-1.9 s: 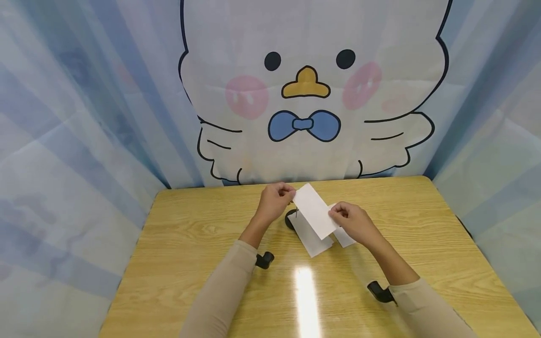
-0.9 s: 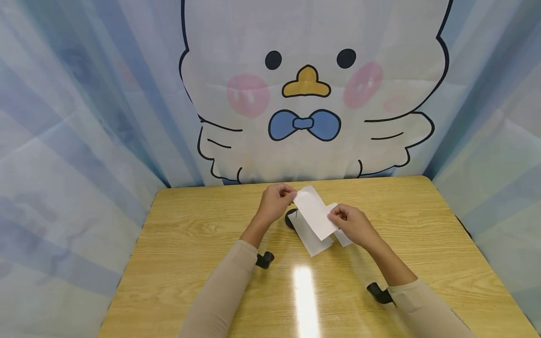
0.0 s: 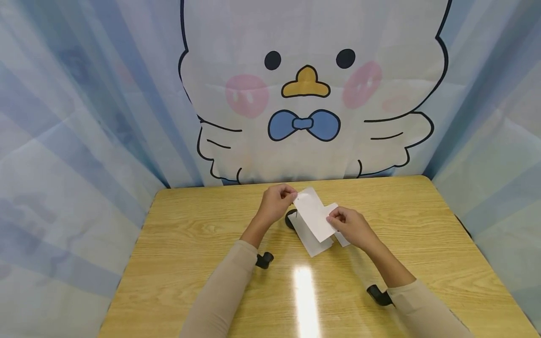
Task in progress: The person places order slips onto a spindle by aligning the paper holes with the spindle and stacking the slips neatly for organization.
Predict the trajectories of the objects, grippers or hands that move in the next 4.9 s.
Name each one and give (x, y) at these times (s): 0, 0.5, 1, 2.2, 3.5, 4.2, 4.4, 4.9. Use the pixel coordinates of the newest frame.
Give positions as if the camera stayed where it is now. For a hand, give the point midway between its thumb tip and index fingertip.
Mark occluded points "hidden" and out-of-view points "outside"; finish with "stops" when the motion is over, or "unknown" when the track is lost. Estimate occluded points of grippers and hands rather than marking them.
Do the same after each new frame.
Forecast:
white paper order slip: (314, 214) (313, 219) (311, 223) (311, 231) stops
white paper order slip: (341, 235) (341, 235) (341, 235) (341, 235) (337, 224) stops
left hand: (298, 194) (297, 199) (296, 204) (296, 212) (294, 214) stops
right hand: (329, 219) (328, 224) (326, 228) (326, 236) (345, 222) (350, 228) stops

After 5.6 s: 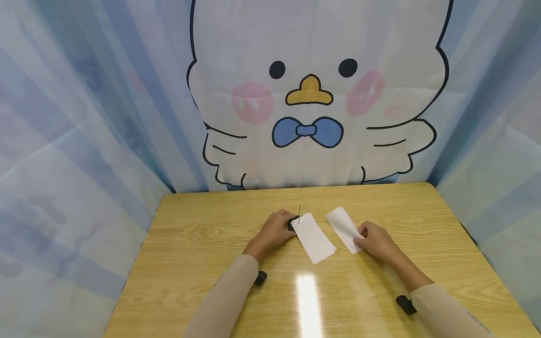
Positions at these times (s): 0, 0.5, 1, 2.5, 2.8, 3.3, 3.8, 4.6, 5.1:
white paper order slip: (345, 229) (347, 230) (352, 228) (329, 203) (322, 204) (322, 207) (321, 212) (320, 216) (320, 217)
left hand: (298, 223) (298, 224) (298, 224) (301, 191) (303, 188) (303, 192) (301, 194) (300, 199) (300, 200)
right hand: (357, 237) (359, 234) (363, 229) (342, 207) (335, 208) (335, 209) (334, 213) (333, 217) (332, 218)

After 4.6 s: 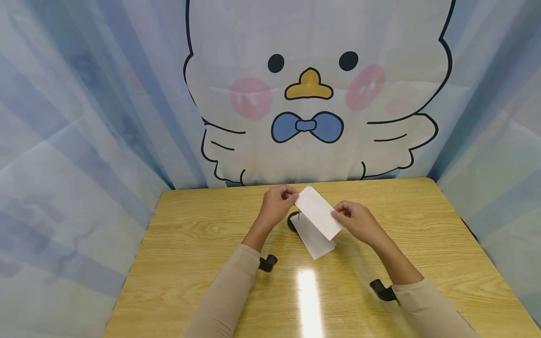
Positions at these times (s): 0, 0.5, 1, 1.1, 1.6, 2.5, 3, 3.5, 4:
white paper order slip: (320, 212) (319, 213) (318, 213) (318, 213) (318, 214) (317, 219) (314, 227) (314, 231) hidden
left hand: (299, 195) (299, 196) (299, 196) (299, 196) (299, 197) (299, 201) (299, 206) (298, 211) unknown
right hand: (333, 213) (332, 214) (332, 214) (332, 214) (332, 217) (330, 222) (327, 230) (326, 236) unknown

